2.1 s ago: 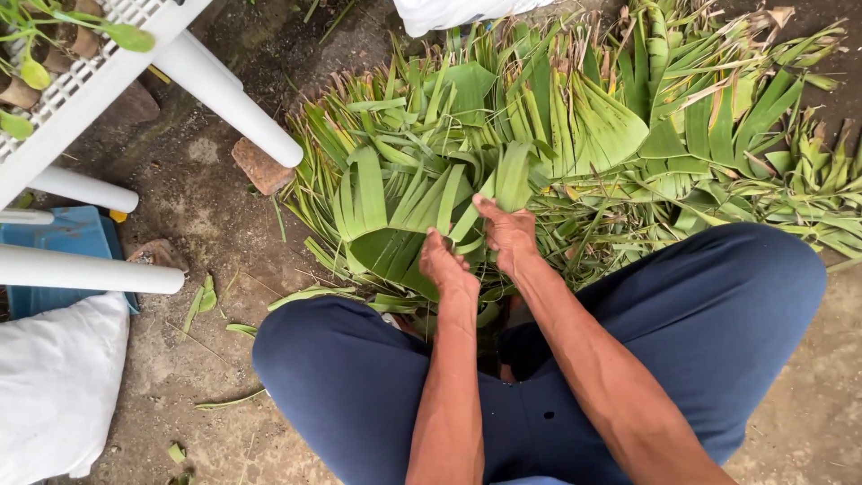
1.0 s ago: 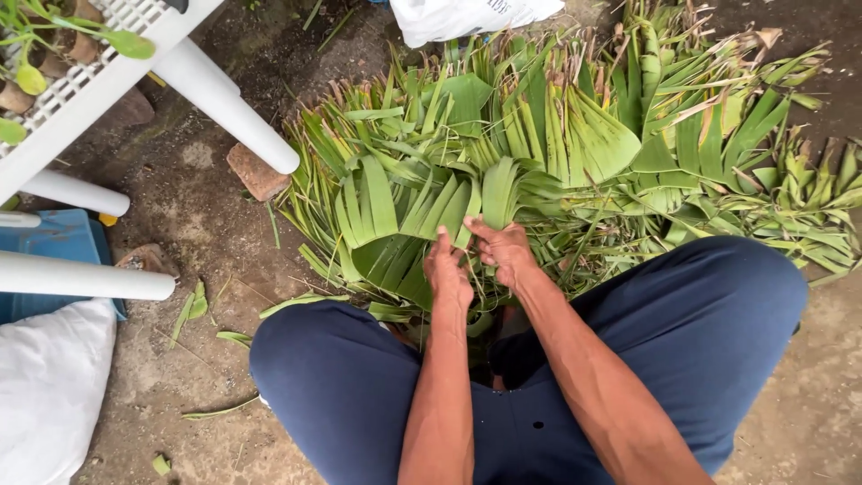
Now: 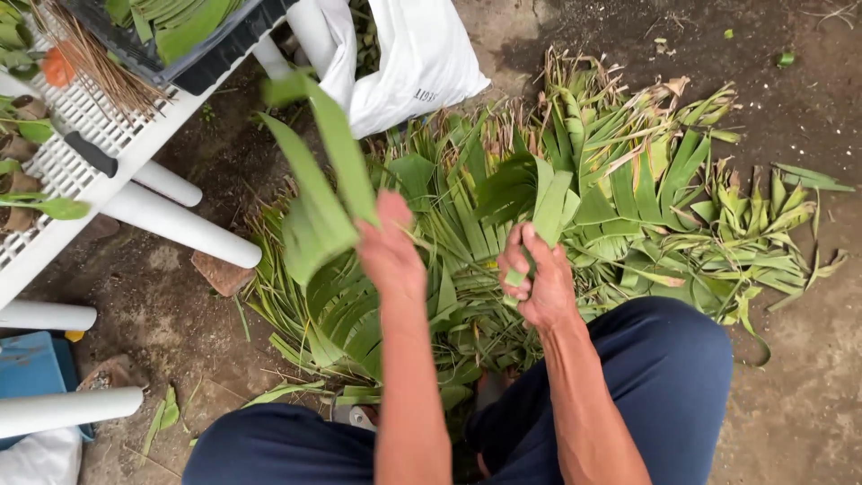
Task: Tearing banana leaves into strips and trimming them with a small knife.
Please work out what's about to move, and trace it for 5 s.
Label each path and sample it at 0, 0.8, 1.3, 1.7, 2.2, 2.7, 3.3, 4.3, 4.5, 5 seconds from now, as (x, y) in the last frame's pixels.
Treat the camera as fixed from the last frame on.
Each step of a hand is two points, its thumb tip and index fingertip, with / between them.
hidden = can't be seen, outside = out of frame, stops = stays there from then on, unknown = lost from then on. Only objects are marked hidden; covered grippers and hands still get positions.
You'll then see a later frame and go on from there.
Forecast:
bundle of banana leaf strips: (547, 202) (380, 306) (308, 280) (340, 259) (363, 255) (323, 296) (323, 298) (409, 276) (391, 284) (360, 295)
small black-handled knife: (75, 141) (75, 141) (75, 141) (75, 141) (111, 121) (167, 90) (453, 281) (529, 287) (621, 309) (541, 351)
split banana leaf section: (337, 256) (319, 331) (319, 331) (319, 331) (319, 331) (319, 331) (319, 331) hidden hidden hidden
left hand: (358, 232)/(378, 205) (415, 293)/(442, 312) (321, 255)/(342, 275) (370, 248)/(385, 272) (407, 265)/(401, 277) (278, 249)/(314, 271) (333, 308)/(336, 284) (398, 270)/(401, 242) (372, 276)/(383, 256) (353, 287)/(361, 278)
right hand: (524, 226)/(511, 243) (413, 320)/(426, 361) (325, 367)/(366, 400) (42, 163)/(53, 106) (135, 122)/(145, 134) (223, 149)/(230, 151) (414, 310)/(446, 312) (532, 318)/(498, 323) (569, 320)/(545, 305) (484, 320)/(499, 304)

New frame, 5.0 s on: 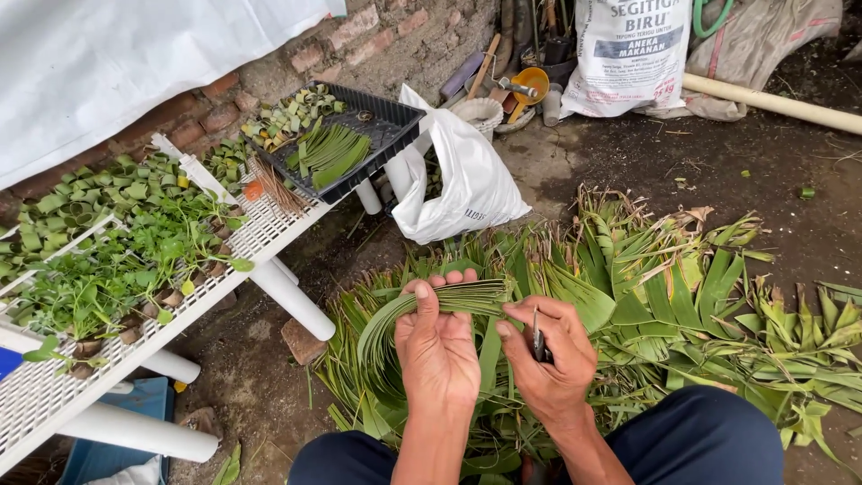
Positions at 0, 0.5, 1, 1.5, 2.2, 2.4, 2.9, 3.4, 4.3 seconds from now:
bundle of banana leaf strips: (424, 298) (414, 301) (411, 302) (407, 306) (408, 306) (408, 307) (410, 310) stops
small black-handled knife: (537, 339) (531, 317) (531, 319) (562, 326) (539, 327) (534, 316) (531, 316) (544, 331) (555, 321)
right hand: (501, 323)/(510, 309) (495, 314)/(503, 294) (498, 311)/(510, 307) (515, 311)/(512, 302) (507, 319)/(501, 322) (499, 314)/(500, 314) (494, 313)/(504, 311) (518, 322)/(527, 322) (493, 348)/(509, 297)

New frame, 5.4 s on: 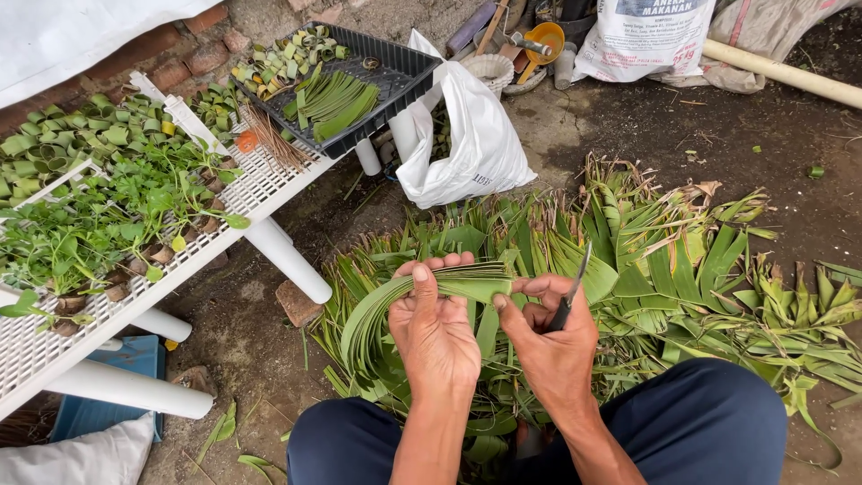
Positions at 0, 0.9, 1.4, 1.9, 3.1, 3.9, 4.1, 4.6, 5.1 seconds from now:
small black-handled knife: (568, 299) (549, 301) (547, 291) (539, 275) (499, 306) (473, 294) (473, 290) (518, 301) (501, 308)
left hand: (423, 268)/(433, 269) (430, 266)/(429, 266) (419, 269)/(420, 259) (447, 287)/(437, 265) (418, 278)/(427, 260) (419, 274)/(427, 259) (416, 271)/(425, 257) (412, 272)/(420, 260) (444, 309)/(448, 291)
right hand: (501, 301)/(526, 291) (503, 294)/(506, 292) (537, 283)/(493, 291) (528, 279)/(487, 281) (498, 328)/(482, 328) (491, 322)/(475, 327) (491, 321)/(476, 317) (506, 308)/(484, 313) (483, 331)/(476, 348)

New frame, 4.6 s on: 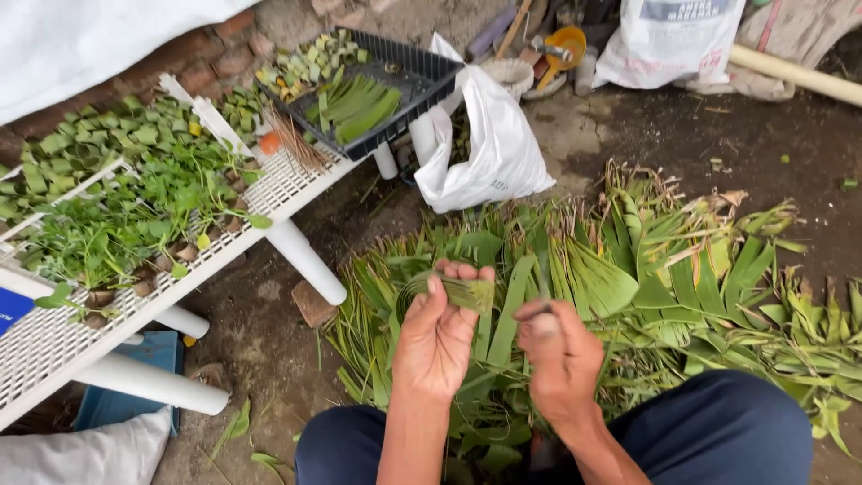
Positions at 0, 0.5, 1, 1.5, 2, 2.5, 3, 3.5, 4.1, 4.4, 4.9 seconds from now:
bundle of banana leaf strips: (442, 287) (435, 283) (422, 289) (435, 296) (438, 297) (453, 310) (444, 288) (464, 341) (416, 268) (457, 260) (483, 243)
small black-handled knife: (544, 302) (523, 308) (510, 304) (486, 317) (523, 314) (533, 342) (519, 320) (499, 337) (519, 302) (510, 285) (515, 272)
left hand: (436, 270)/(444, 258) (468, 308)/(472, 290) (460, 311)/(457, 285) (449, 300)/(450, 280) (467, 318)/(468, 304) (462, 313)/(476, 297) (470, 337)/(472, 344) (485, 384)/(474, 369) (420, 275)/(429, 281) (451, 266)/(465, 277) (475, 263)/(484, 264)
right hand: (532, 309)/(508, 313) (505, 331)/(497, 348) (490, 323)/(472, 308) (493, 343)/(481, 350) (517, 332)/(501, 354) (497, 361)/(499, 374) (481, 328)/(491, 325) (476, 355)/(488, 352) (516, 314)/(510, 318) (511, 253)/(472, 275) (520, 261)/(493, 255)

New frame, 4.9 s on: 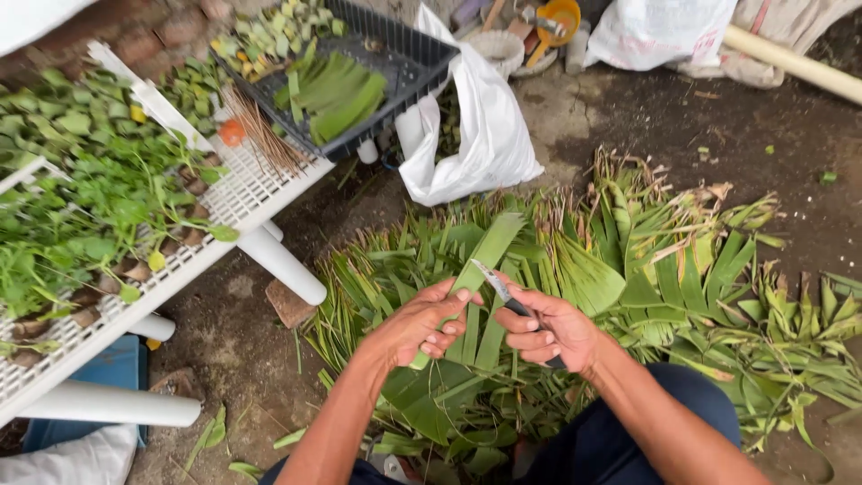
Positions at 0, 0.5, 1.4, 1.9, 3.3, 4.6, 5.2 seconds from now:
bundle of banana leaf strips: (475, 269) (465, 235) (424, 226) (424, 230) (427, 226) (429, 239) (440, 231)
small black-handled knife: (509, 300) (493, 258) (455, 244) (457, 248) (460, 254) (464, 263) (472, 261)
left hand: (467, 294)/(476, 290) (454, 264)/(469, 271) (420, 259)/(431, 268) (419, 261)/(429, 270) (422, 258)/(432, 272) (423, 264)/(443, 259) (435, 271)/(446, 258)
right hand: (515, 289)/(486, 281) (494, 248)/(469, 236) (458, 240)/(443, 225) (457, 242)/(435, 225) (462, 251)/(441, 226) (469, 256)/(439, 230) (477, 257)/(453, 231)

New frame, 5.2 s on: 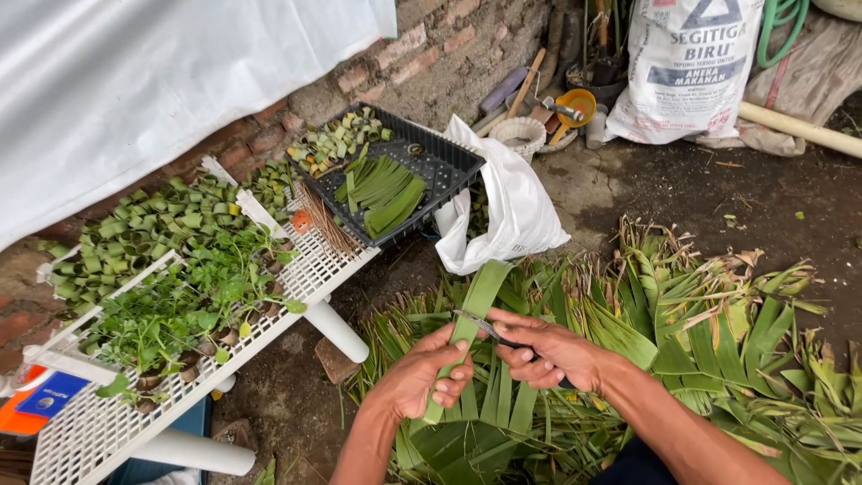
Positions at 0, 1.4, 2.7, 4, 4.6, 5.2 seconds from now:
bundle of banana leaf strips: (471, 313) (465, 313) (496, 310) (494, 308) (492, 311) (483, 311)
small black-handled knife: (498, 338) (492, 336) (524, 327) (518, 320) (515, 322) (506, 324)
left hand: (468, 347)/(477, 335) (458, 339)/(471, 321) (485, 330)/(500, 311) (482, 327)/(498, 309) (481, 329)/(494, 310) (473, 332)/(485, 311)
right hand: (501, 337)/(482, 310) (499, 330)/(476, 311) (529, 322)/(507, 297) (527, 324)/(506, 299) (524, 326)/(503, 300) (515, 327)/(496, 300)

